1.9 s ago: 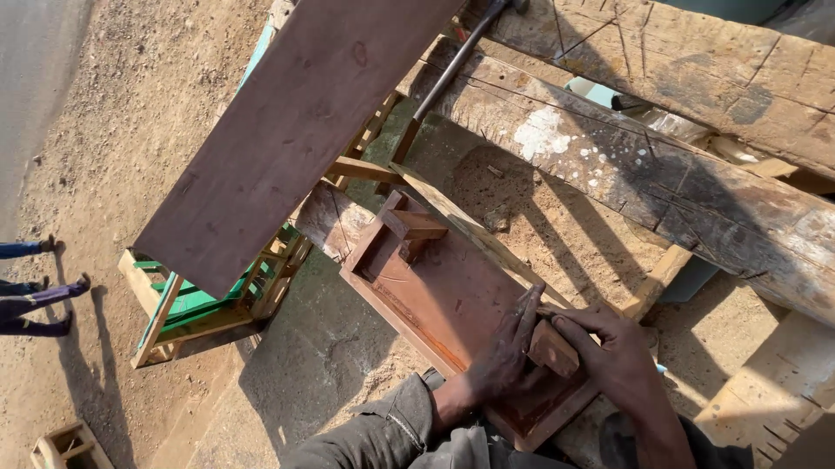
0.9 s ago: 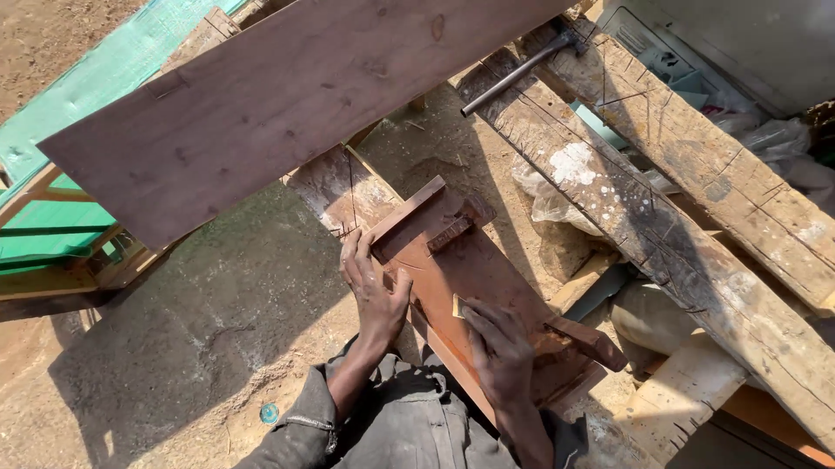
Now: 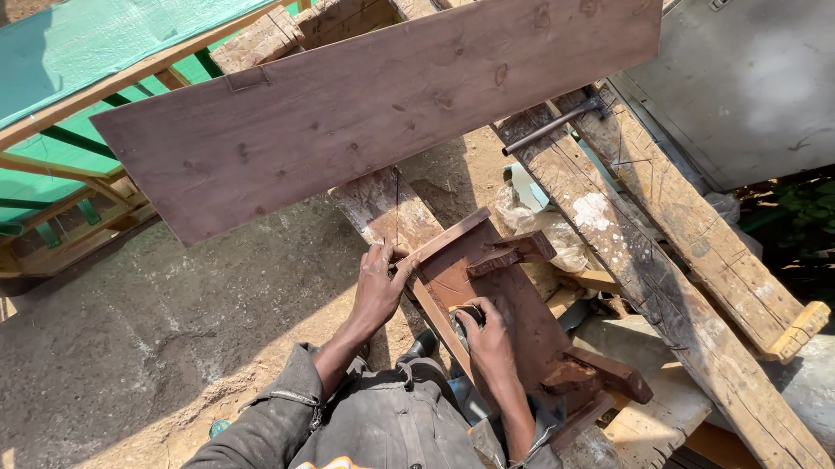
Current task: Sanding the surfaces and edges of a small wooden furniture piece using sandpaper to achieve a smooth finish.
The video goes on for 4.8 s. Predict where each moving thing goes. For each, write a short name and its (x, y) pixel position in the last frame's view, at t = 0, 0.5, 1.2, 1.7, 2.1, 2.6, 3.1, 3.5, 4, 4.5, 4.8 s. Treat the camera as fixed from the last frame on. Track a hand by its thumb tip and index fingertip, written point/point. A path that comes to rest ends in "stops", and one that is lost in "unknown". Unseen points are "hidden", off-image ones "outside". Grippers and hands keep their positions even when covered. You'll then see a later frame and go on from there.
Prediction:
small brown wooden shelf with brackets: (514, 328) (513, 327) (514, 318) (514, 322) (498, 321) (504, 326) (508, 328) (509, 325) (503, 326) stops
folded piece of sandpaper: (465, 314) (446, 299) (455, 306) (477, 323) (485, 307) (496, 285) (487, 283) (480, 303) (461, 317) (499, 313) (504, 315)
left hand: (419, 262)/(405, 257) (421, 264)/(408, 260) (420, 264)/(408, 258) (418, 260)/(398, 228) (415, 258)/(407, 248) (407, 241)/(438, 218) (418, 251)/(441, 225) stops
right hand: (453, 315)/(459, 308) (439, 299)/(444, 295) (444, 304)/(452, 305) (487, 326)/(483, 321) (523, 293)/(522, 283) (499, 306)/(491, 282) (498, 283)/(491, 274) (481, 304)/(477, 294) (482, 325)/(469, 304) (511, 323)/(506, 309) (504, 324)/(506, 314)

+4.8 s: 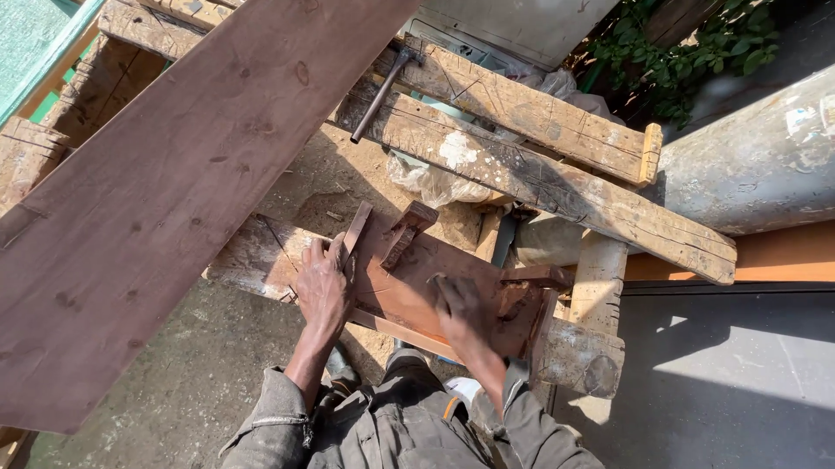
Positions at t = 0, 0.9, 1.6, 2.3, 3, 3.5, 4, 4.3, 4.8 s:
folded piece of sandpaper: (436, 283) (438, 252) (406, 288) (433, 247) (479, 286) (476, 301) (485, 309) (488, 279) (476, 265)
left hand: (330, 275)/(337, 238) (327, 276)/(335, 235) (328, 276)/(337, 237) (326, 274)/(336, 242) (326, 272)/(333, 236) (357, 260)/(342, 230) (385, 226)/(387, 209) (380, 230)/(381, 216) (381, 226)/(381, 213)
right hand: (440, 291)/(437, 281) (421, 270)/(415, 256) (414, 291)/(407, 278) (416, 261)/(417, 250) (474, 299)/(473, 292) (475, 322)/(480, 300) (474, 326)/(492, 304) (469, 290)/(481, 277) (463, 273)/(470, 260)

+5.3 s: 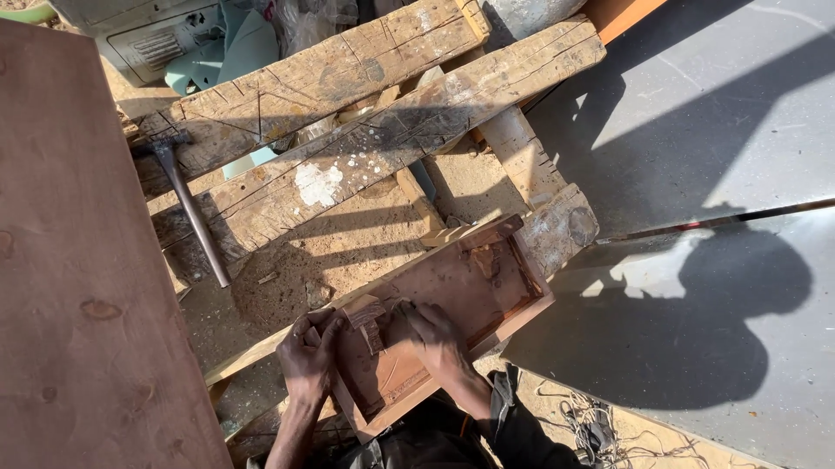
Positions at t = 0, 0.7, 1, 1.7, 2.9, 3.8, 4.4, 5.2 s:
folded piece of sandpaper: (402, 309) (436, 273) (461, 257) (407, 339) (452, 301) (504, 348) (589, 353) (559, 327)
left hand: (337, 319)/(330, 312) (337, 317)/(330, 309) (334, 319)/(329, 310) (332, 322)/(327, 313) (336, 322)/(328, 315) (509, 383)/(494, 373) (603, 365)/(591, 367) (550, 322)/(537, 309)
right hand: (424, 304)/(416, 291) (427, 281)/(422, 270) (436, 275)/(430, 262) (434, 326)/(415, 323) (456, 315)/(449, 305) (520, 360)/(510, 332) (589, 359)/(584, 339) (575, 321)/(553, 300)

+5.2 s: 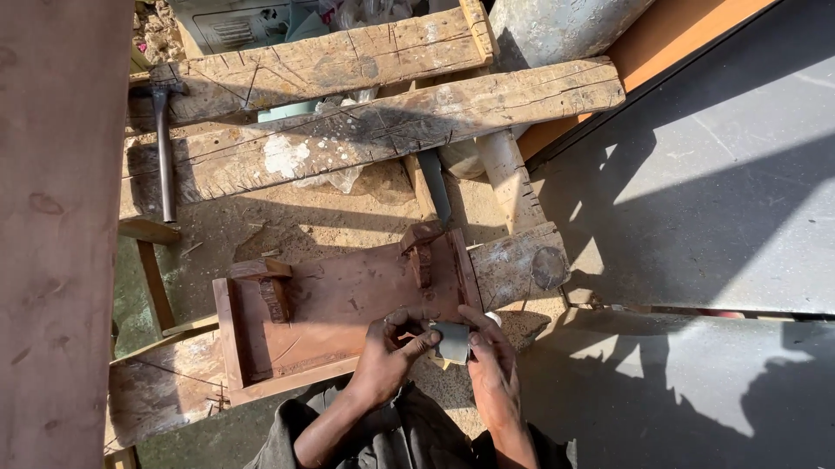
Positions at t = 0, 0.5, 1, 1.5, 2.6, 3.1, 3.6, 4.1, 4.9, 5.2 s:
small brown wooden shelf with brackets: (346, 313) (346, 313) (346, 313) (346, 313) (345, 310) (343, 313) (351, 306) (350, 308) (342, 305) (329, 310)
folded piece of sandpaper: (450, 343) (405, 328) (383, 329) (430, 309) (404, 303) (379, 297) (395, 279) (328, 325) (406, 317) (330, 338)
left hand: (439, 333)/(436, 318) (395, 317)/(387, 321) (370, 317)/(367, 326) (322, 310)/(325, 297) (290, 268)/(277, 265) (286, 275)/(279, 268) (285, 275)/(276, 269) (289, 273)/(280, 270) (284, 276)/(261, 255) (211, 330)/(173, 316)
right hand: (468, 341)/(457, 314) (402, 335)/(404, 316) (381, 330)/(382, 323) (429, 308)/(433, 294) (400, 316)/(392, 313) (372, 310)/(373, 293) (389, 297)/(379, 292) (336, 328)/(331, 326) (417, 322)/(398, 325) (341, 341)/(329, 345)

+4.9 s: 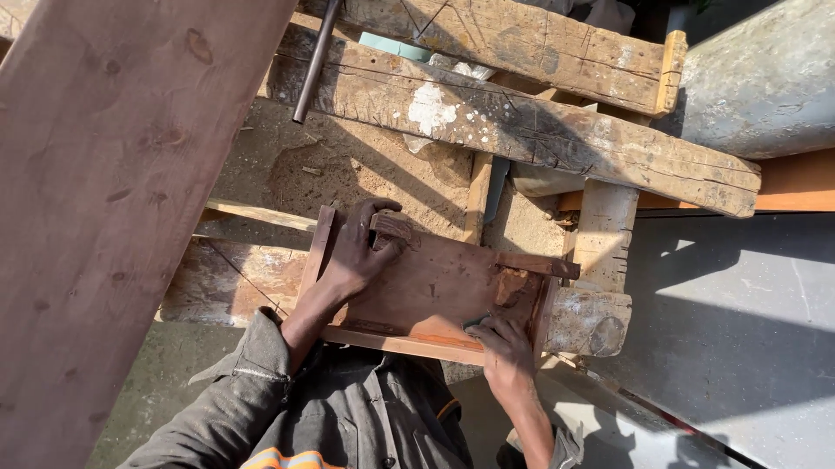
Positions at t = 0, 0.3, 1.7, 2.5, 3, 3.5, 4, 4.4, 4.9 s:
folded piece of sandpaper: (478, 324) (400, 311) (357, 320) (357, 325) (399, 337) (433, 337) (495, 344) (511, 341) (506, 337)
left hand: (405, 240)/(391, 207) (324, 263)/(292, 230) (307, 288)/(299, 287) (308, 284)/(298, 285) (304, 288)/(302, 289) (307, 286)/(305, 288) (374, 394)/(318, 385) (399, 385)/(340, 373) (368, 388)/(316, 376)
right hand: (486, 334)/(466, 328) (410, 319)/(396, 316) (364, 320)/(345, 321) (367, 326)/(352, 325) (401, 336)/(385, 333) (441, 339)/(426, 340) (507, 353)/(494, 346) (519, 354)/(512, 347) (514, 351)/(507, 340)

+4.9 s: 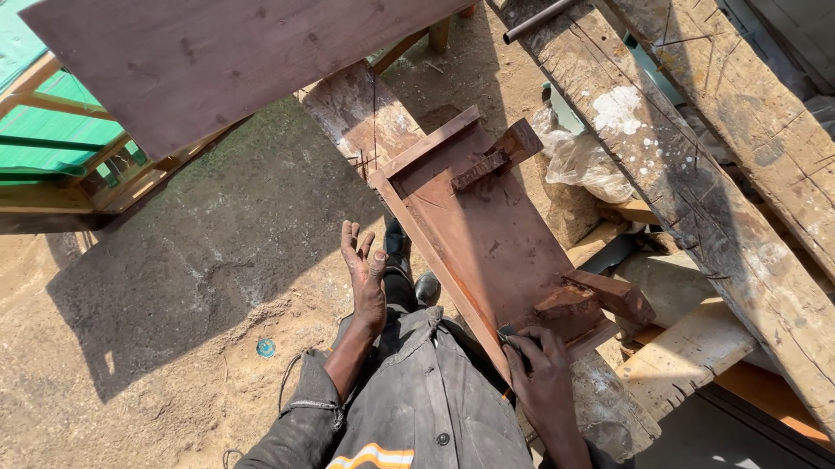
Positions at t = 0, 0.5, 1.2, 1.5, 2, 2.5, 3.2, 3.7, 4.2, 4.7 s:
small brown wooden shelf with brackets: (491, 245) (491, 245) (477, 233) (478, 247) (479, 246) (478, 238) (483, 217) (482, 240) (481, 231) (474, 232)
folded piece of sandpaper: (508, 334) (497, 310) (412, 175) (434, 148) (448, 168) (442, 171) (434, 176) (427, 176) (419, 176) (409, 176)
left hand: (375, 252)/(344, 223) (380, 146)/(347, 88) (425, 119)/(454, 95) (434, 120)/(472, 104) (446, 108)/(464, 106) (455, 85)/(469, 98) (454, 50)/(477, 49) (447, 80)/(476, 83) (457, 85)/(475, 84) (452, 47)/(472, 30)
right hand: (505, 349)/(506, 337) (492, 319)/(493, 312) (406, 194)/(403, 185) (417, 163)/(428, 150) (425, 182)/(433, 170) (433, 175)/(452, 157) (405, 198)/(418, 188) (454, 141)/(467, 133) (431, 170)/(445, 178) (422, 193)/(408, 205)

